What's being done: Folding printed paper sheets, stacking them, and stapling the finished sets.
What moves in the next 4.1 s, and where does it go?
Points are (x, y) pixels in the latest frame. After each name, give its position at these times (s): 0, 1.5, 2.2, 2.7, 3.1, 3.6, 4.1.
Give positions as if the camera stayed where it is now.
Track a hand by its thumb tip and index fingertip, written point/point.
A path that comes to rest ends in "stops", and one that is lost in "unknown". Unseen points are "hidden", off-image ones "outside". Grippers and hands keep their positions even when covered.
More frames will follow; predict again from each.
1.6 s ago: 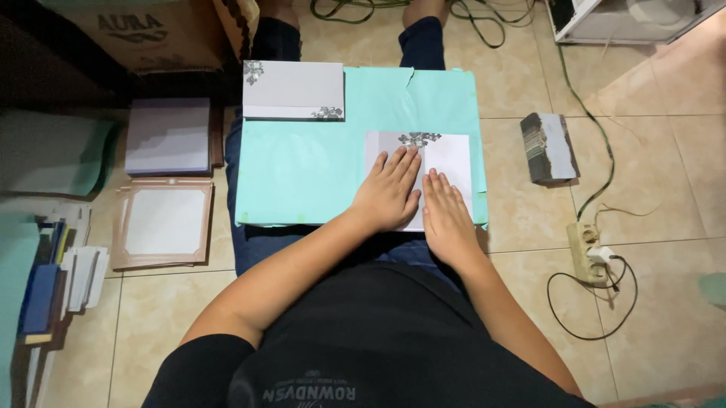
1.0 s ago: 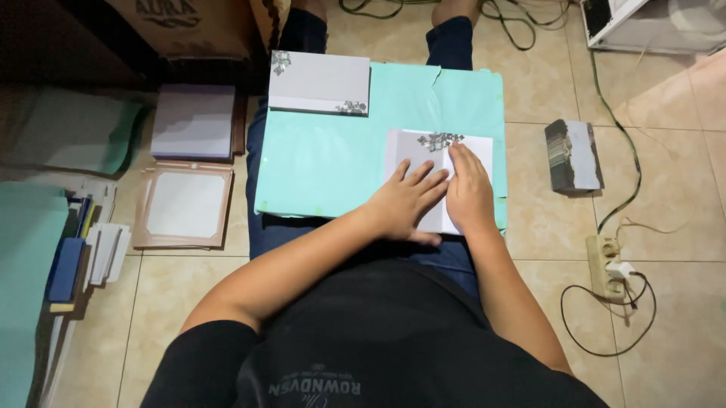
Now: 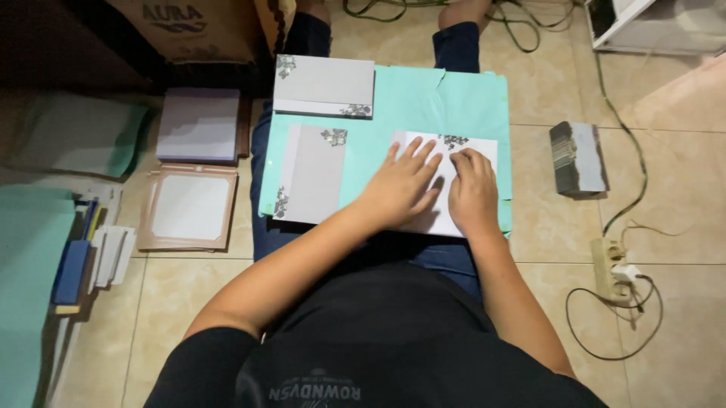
grey floral printed sheet: (440, 184) (422, 176) stops
left hand: (429, 201)/(438, 156) (436, 180)/(444, 149) (435, 178)/(447, 151) (430, 171)/(431, 139) (433, 178)/(433, 146) (445, 161)/(451, 133) (438, 216)/(454, 186)
right hand: (462, 174)/(451, 158) (454, 182)/(446, 153) (440, 222)/(439, 189) (444, 180)/(443, 150) (448, 186)/(444, 157) (447, 212)/(447, 181) (467, 169)/(454, 148)

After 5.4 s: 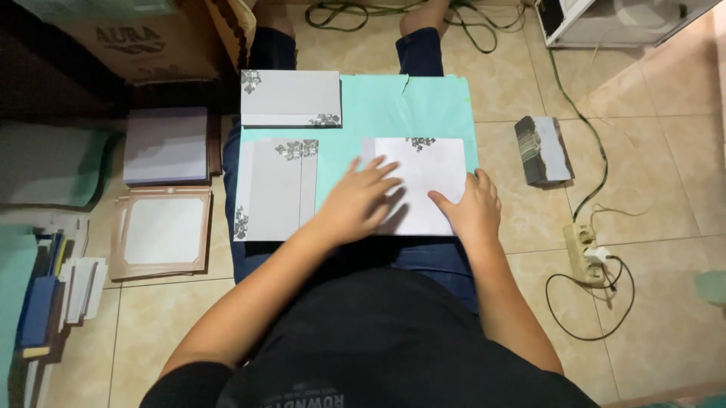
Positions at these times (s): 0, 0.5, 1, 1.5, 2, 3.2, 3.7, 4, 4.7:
grey floral printed sheet: (415, 186) (421, 187) (424, 187) (405, 185) (394, 189) stops
left hand: (381, 208)/(396, 184) (419, 198)/(424, 173) (426, 178)/(420, 178) (401, 178)/(402, 147) (413, 173)/(422, 145) (409, 161)/(408, 138) stops
right hand: (430, 194)/(469, 177) (459, 188)/(459, 170) (450, 193)/(445, 172) (421, 202)/(420, 175) (420, 204)/(416, 175) (425, 205)/(419, 176) (424, 203)/(418, 173) (424, 189)/(417, 161) (424, 176)/(423, 147)

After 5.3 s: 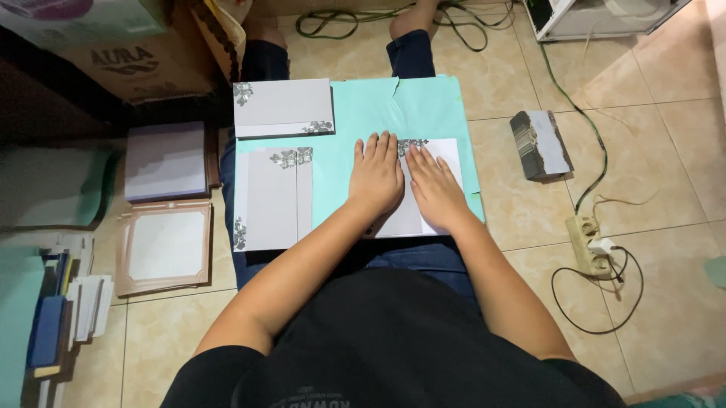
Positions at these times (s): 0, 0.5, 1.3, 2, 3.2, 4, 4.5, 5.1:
left hand: (396, 160)/(393, 138) (397, 162)/(389, 138) (404, 161)/(406, 139) (404, 164)/(398, 138) (406, 178)/(400, 149) (409, 199)/(412, 167) (416, 246)/(431, 185) (413, 231)/(424, 186)
right hand: (414, 180)/(407, 152) (417, 191)/(414, 163) (417, 181)/(414, 153) (417, 173)/(413, 145) (417, 173)/(413, 146) (421, 171)/(415, 144) (429, 242)/(435, 185) (431, 232)/(433, 184)

